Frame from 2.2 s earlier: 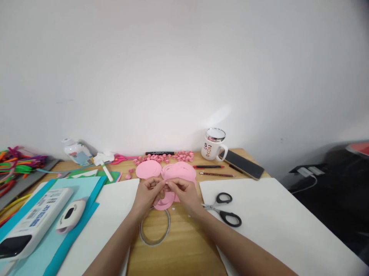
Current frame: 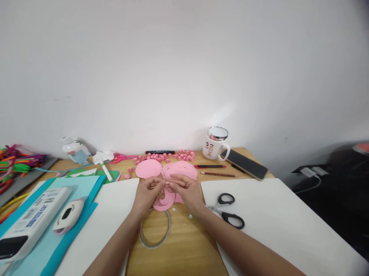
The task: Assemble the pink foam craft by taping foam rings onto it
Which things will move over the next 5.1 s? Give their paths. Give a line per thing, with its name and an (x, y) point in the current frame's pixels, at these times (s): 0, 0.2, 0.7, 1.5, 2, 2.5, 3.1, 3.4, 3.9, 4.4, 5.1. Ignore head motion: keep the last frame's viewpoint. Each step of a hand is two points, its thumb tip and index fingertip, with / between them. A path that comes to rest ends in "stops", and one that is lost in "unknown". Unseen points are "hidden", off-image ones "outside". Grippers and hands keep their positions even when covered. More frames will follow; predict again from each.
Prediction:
left hand: (166, 181)/(165, 186) (167, 180)/(164, 186) (166, 180)/(164, 186) (167, 181)/(165, 186) (166, 181)/(165, 186) (167, 181)/(165, 186) (168, 182)/(166, 187) (169, 183)/(167, 187) (168, 182)/(167, 187) (167, 182)/(167, 187) (169, 184)/(167, 196)

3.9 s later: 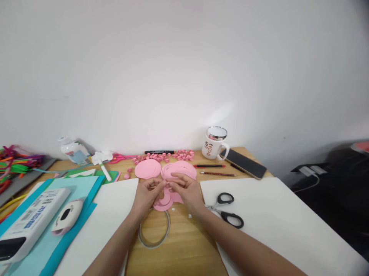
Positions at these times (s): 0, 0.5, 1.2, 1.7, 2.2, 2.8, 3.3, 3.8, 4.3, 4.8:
left hand: (167, 182)/(166, 187) (167, 182)/(166, 187) (168, 184)/(166, 196) (168, 187)/(164, 204) (171, 195)/(164, 211) (166, 183)/(162, 197) (171, 186)/(169, 197) (169, 185)/(169, 190) stops
right hand: (170, 183)/(171, 175) (170, 184)/(172, 176) (168, 187)/(172, 177) (164, 198)/(166, 182) (161, 210)/(168, 188) (166, 191)/(167, 187) (173, 186)/(170, 184) (170, 183)/(171, 180) stops

